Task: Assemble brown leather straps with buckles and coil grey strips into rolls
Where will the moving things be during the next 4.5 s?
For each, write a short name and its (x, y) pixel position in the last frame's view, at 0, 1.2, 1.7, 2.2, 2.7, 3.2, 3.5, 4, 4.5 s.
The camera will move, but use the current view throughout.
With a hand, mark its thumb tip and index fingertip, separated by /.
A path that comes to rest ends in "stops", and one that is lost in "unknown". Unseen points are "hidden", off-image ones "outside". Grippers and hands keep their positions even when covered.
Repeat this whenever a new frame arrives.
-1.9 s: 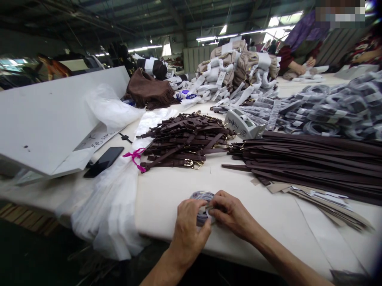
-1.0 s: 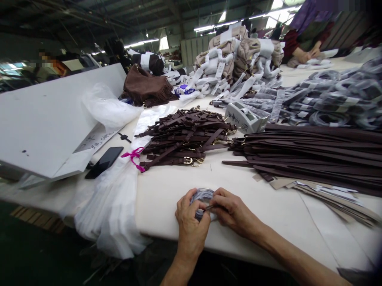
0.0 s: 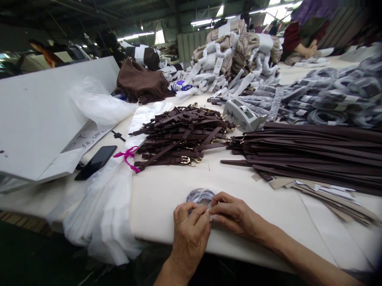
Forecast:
grey coiled strap roll: (201, 202) hidden hidden (202, 199) (198, 204) (199, 202) (199, 201) (208, 208) (226, 248)

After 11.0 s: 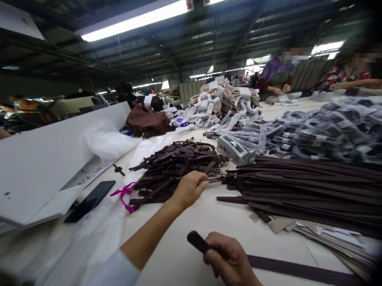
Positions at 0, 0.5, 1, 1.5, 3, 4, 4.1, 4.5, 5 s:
long brown leather strap: (281, 268) (297, 256) outside outside hidden outside outside hidden outside
short brown strap with buckle: (212, 180) (193, 199) outside outside outside outside outside outside (218, 250)
left hand: (207, 183)/(207, 181) (216, 172)/(212, 167) outside/(191, 258) outside/(172, 255) outside outside outside outside outside/(234, 278)
right hand: (207, 252)/(207, 263) (229, 214)/(223, 218) (223, 235)/(217, 234) (221, 270)/(221, 284) outside/(239, 265) outside/(250, 271) outside outside (236, 268)/(224, 269)

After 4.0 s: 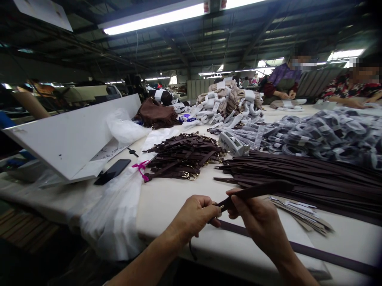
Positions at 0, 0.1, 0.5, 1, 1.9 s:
long brown leather strap: (245, 231) (242, 230) (326, 257) (275, 244) (297, 261)
short brown strap with buckle: (200, 226) (200, 226) (273, 218) (211, 191) (225, 217)
left hand: (221, 209)/(219, 217) (221, 211)/(220, 219) (224, 211)/(218, 213) (221, 207)/(219, 207) (228, 208)/(225, 208)
right hand: (234, 198)/(228, 193) (231, 205)/(223, 198) (230, 220)/(225, 214) (220, 195)/(213, 201) (234, 224)/(240, 240)

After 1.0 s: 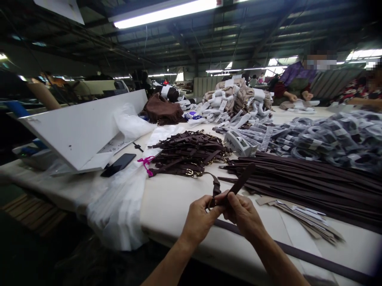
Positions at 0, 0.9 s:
long brown leather strap: (284, 248) (307, 267)
short brown strap with buckle: (216, 189) (230, 216)
right hand: (226, 195)/(218, 200) (239, 224)/(244, 241)

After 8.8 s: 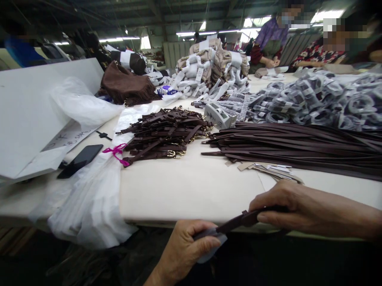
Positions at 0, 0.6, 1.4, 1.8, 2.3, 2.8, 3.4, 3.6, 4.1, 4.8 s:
long brown leather strap: (224, 228) (221, 234) (214, 229) (211, 229) (205, 238) (207, 243) hidden hidden hidden hidden
short brown strap with buckle: (266, 213) (247, 224) (232, 229) (253, 218) (243, 224) (244, 231) (216, 236) (213, 241) (206, 239) (203, 244)
translucent plastic sleeve: (210, 245) (203, 254) (208, 234) (205, 231) (200, 237) (204, 245) (159, 251) (158, 250) (172, 249) (177, 251)
left hand: (221, 240)/(220, 241) (205, 237)/(204, 241) (203, 231)/(208, 231) (202, 231)/(208, 230) (203, 231)/(207, 234) (217, 244)/(212, 253) (212, 251)/(207, 249) (214, 259)/(210, 251) (205, 259)/(191, 257) (198, 247)/(193, 249)
right hand: (257, 221)/(260, 230) (249, 226)/(252, 237) (225, 229)/(229, 237) (227, 243)/(213, 231) (232, 259)/(214, 241) (224, 250)/(213, 245) (218, 241)/(217, 233) (221, 246)/(217, 245) (217, 243)/(213, 233) (202, 247)/(208, 249)

